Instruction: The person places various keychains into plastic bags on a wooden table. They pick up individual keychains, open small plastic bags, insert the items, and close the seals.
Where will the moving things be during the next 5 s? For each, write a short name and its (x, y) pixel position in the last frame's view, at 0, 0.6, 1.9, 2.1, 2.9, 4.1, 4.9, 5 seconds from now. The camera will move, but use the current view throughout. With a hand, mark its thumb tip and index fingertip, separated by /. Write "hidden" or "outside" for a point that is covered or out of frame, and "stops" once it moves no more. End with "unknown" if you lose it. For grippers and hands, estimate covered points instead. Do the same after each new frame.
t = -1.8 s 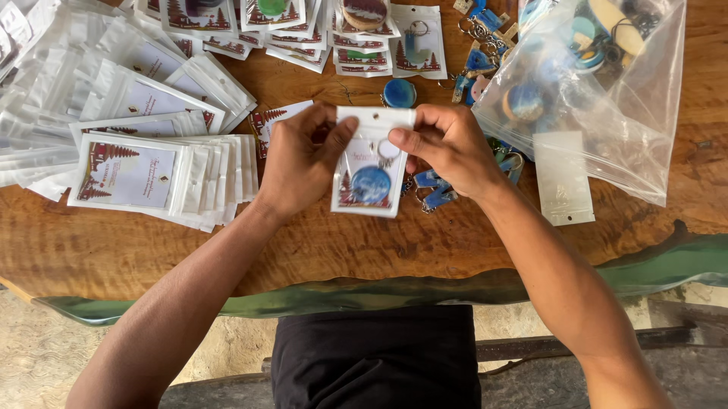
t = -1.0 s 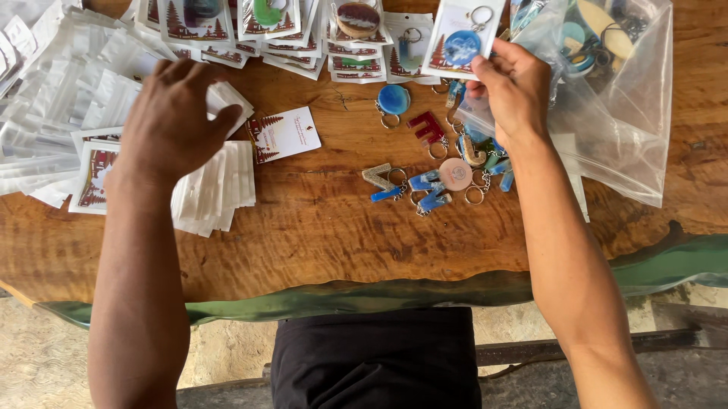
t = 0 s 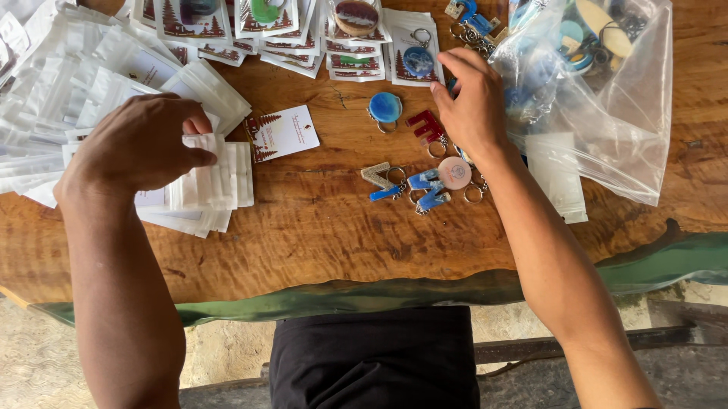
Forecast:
small zip pouch with printed card: (154, 173) (215, 119) (245, 129) (243, 127) (269, 128) (382, 136) (336, 93) (333, 97)
bunch of white zip pouches: (199, 190) (187, 204) (210, 249) (210, 247) (191, 152) stops
left hand: (209, 159)/(208, 138) (218, 92)/(213, 90) (230, 54)/(224, 66) (220, 51)/(215, 61) (241, 62)/(238, 68) (325, 118)/(329, 129) (360, 137)/(353, 141) (361, 137)/(355, 143)
right hand: (432, 85)/(439, 55) (431, 77)/(434, 57) (282, 323)/(246, 271) (279, 334)/(229, 283) (307, 172)/(306, 148) (399, 115)/(394, 98) (343, 157)/(352, 143) (349, 150)/(357, 148)

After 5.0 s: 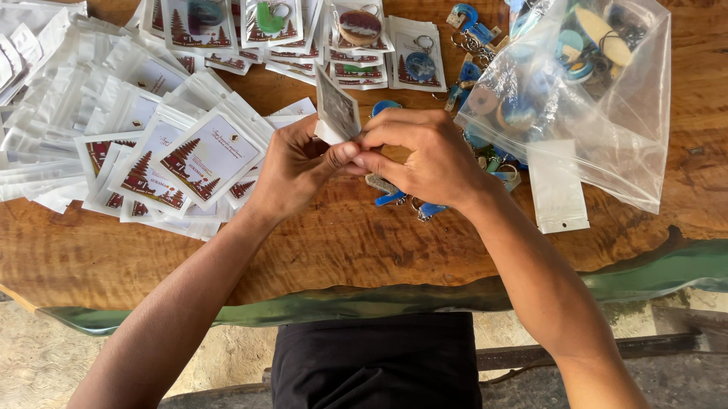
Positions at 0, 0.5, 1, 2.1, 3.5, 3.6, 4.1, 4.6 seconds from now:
small zip pouch with printed card: (337, 107) (346, 85) (310, 104) (308, 109) (311, 114) (311, 114) (325, 123) (332, 128)
blue and wood letter Z keychain: (387, 193) (387, 193) (387, 193) (387, 193) (406, 143) (407, 143) (392, 158) (387, 156)
left hand: (364, 144)/(358, 150) (356, 145)/(350, 143) (348, 156)/(359, 125) (341, 154)/(355, 126) (358, 158)/(366, 120) (357, 157)/(365, 125) (362, 181)/(371, 132) (369, 182)/(380, 169)
right hand: (351, 156)/(359, 154) (372, 130)/(375, 142) (375, 129)/(370, 139) (401, 152)/(400, 130) (422, 130)/(418, 151) (422, 133)/(421, 152) (405, 153)/(396, 160) (401, 156)/(390, 142)

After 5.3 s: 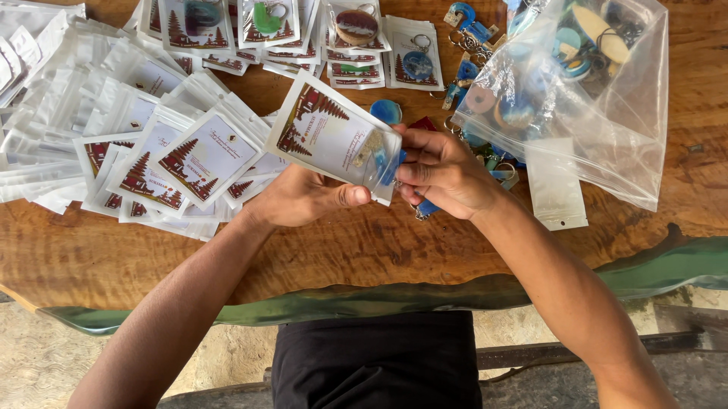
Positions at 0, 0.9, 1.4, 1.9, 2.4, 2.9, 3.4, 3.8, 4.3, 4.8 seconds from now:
small zip pouch with printed card: (334, 136) (357, 159) (364, 156) (354, 143) (363, 155) (366, 157) (371, 162) (375, 162) (378, 163) (382, 157)
blue and wood letter Z keychain: (381, 158) (394, 167) (394, 162) (387, 147) (383, 160) (380, 163) (377, 166) (376, 166) (376, 166) (377, 156)
left hand: (374, 195)/(390, 172) (324, 129)/(323, 150) (331, 130)/(333, 151) (314, 118)/(323, 133) (328, 126)/(339, 135) (335, 133)/(346, 120) (339, 138)/(352, 122) (369, 179)/(362, 127) (375, 185)/(359, 116) (365, 180)/(357, 108)
right hand: (398, 172)/(384, 149) (407, 179)/(396, 165) (407, 175)/(400, 161) (408, 143)/(391, 135) (401, 159)/(399, 154) (402, 164)/(398, 161) (394, 170)/(390, 159) (391, 170)/(391, 160) (391, 182)/(391, 172) (403, 163)/(402, 165)

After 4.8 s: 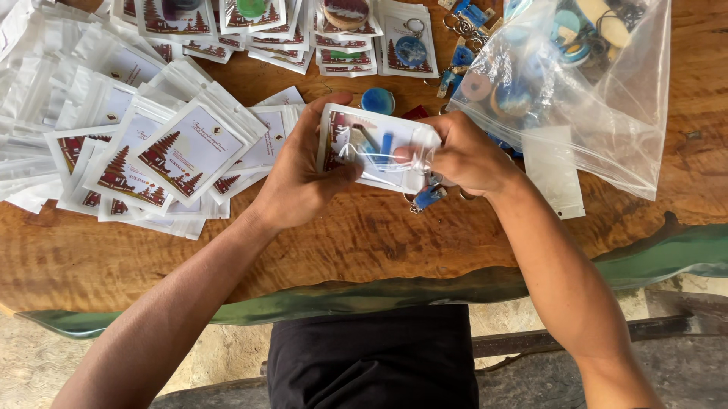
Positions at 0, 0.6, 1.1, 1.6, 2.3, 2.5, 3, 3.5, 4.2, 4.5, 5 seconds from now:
small zip pouch with printed card: (377, 149) (359, 131) (358, 131) (360, 129) (385, 153) (385, 155) (372, 132) (385, 190) (381, 197) (381, 194) (375, 190)
blue and wood letter Z keychain: (371, 148) (354, 130) (355, 129) (354, 129) (371, 155) (371, 156) (357, 138) (376, 214) (378, 219) (380, 216) (372, 211)
left hand: (359, 173)/(350, 98) (341, 149)/(321, 87) (340, 149)/(320, 85) (345, 147)/(326, 89) (363, 152)/(363, 123) (361, 163)/(363, 135) (348, 145)/(346, 118) (370, 170)/(372, 176) (365, 158)/(349, 176) (359, 157)/(351, 174) (352, 149)/(348, 166)
right hand: (399, 155)/(397, 157) (425, 151)/(412, 144) (425, 116)/(416, 127) (426, 126)/(419, 113) (391, 154)/(392, 139) (388, 157)/(395, 148) (410, 121)/(408, 132) (403, 158)/(405, 170) (376, 163)/(392, 174) (384, 162)/(406, 172) (385, 157)/(399, 171)

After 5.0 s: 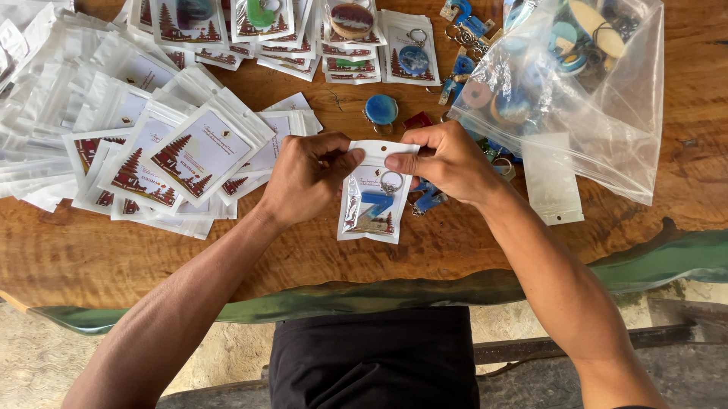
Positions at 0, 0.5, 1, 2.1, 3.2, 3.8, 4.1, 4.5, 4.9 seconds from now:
small zip pouch with printed card: (377, 191) (369, 179) (405, 80) (592, 28) (405, 46) stops
blue and wood letter Z keychain: (373, 211) (367, 201) (403, 109) (573, 48) (405, 58) stops
small zip pouch with printed card: (265, 151) (265, 151) (265, 151) (265, 151) (265, 151) (290, 135) (299, 141) (345, 120) (338, 116)
large clear plastic bag of keychains: (572, 89) (572, 89) (572, 89) (627, 62) (622, 68) stops
left hand: (354, 152)/(350, 168) (343, 143)/(338, 162) (321, 114)/(320, 112) (310, 138)/(306, 116) (294, 133)/(281, 109) (301, 108)/(293, 104) (306, 110)/(304, 108) (349, 148)/(339, 135) (371, 163)/(340, 160)
right hand: (387, 160)/(400, 173) (387, 154)/(398, 162) (418, 102)/(413, 99) (589, 51)/(589, 43) (423, 48)/(431, 44) (350, 118)/(352, 94) (338, 133)/(335, 109) (368, 121)/(377, 135) (361, 136)/(381, 151)

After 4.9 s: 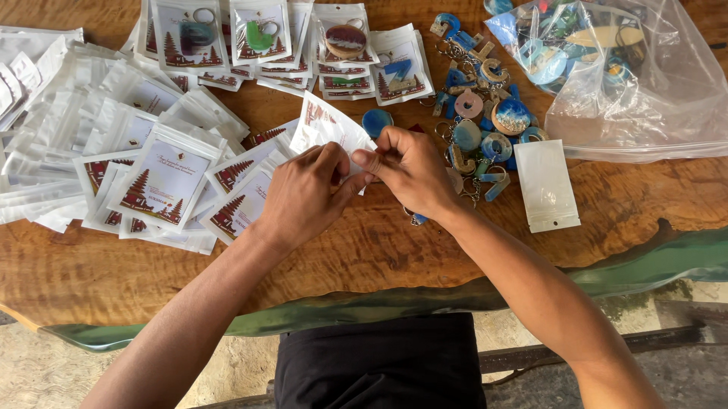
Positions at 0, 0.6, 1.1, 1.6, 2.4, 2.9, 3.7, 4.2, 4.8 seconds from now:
small zip pouch with printed card: (333, 139) (343, 141) (337, 144) (331, 168) (329, 167) (333, 167) (326, 163) stops
round blue resin keychain: (377, 123) (377, 123) (377, 123) (377, 123) (377, 123) (375, 123) (421, 119) (420, 117) (391, 149)
left hand: (369, 177)/(339, 175) (353, 174)/(344, 185) (365, 182)/(348, 173) (379, 217)/(365, 137) (374, 209)/(357, 141) (375, 209)/(353, 158) (371, 202)/(345, 150) stops
right hand: (359, 151)/(378, 165) (357, 169)/(380, 171) (361, 161)/(368, 159) (354, 161)/(351, 148) (411, 124)/(405, 115) (379, 139)/(378, 118) (423, 88)/(423, 110) (423, 89)/(410, 119) (396, 165)/(382, 136)

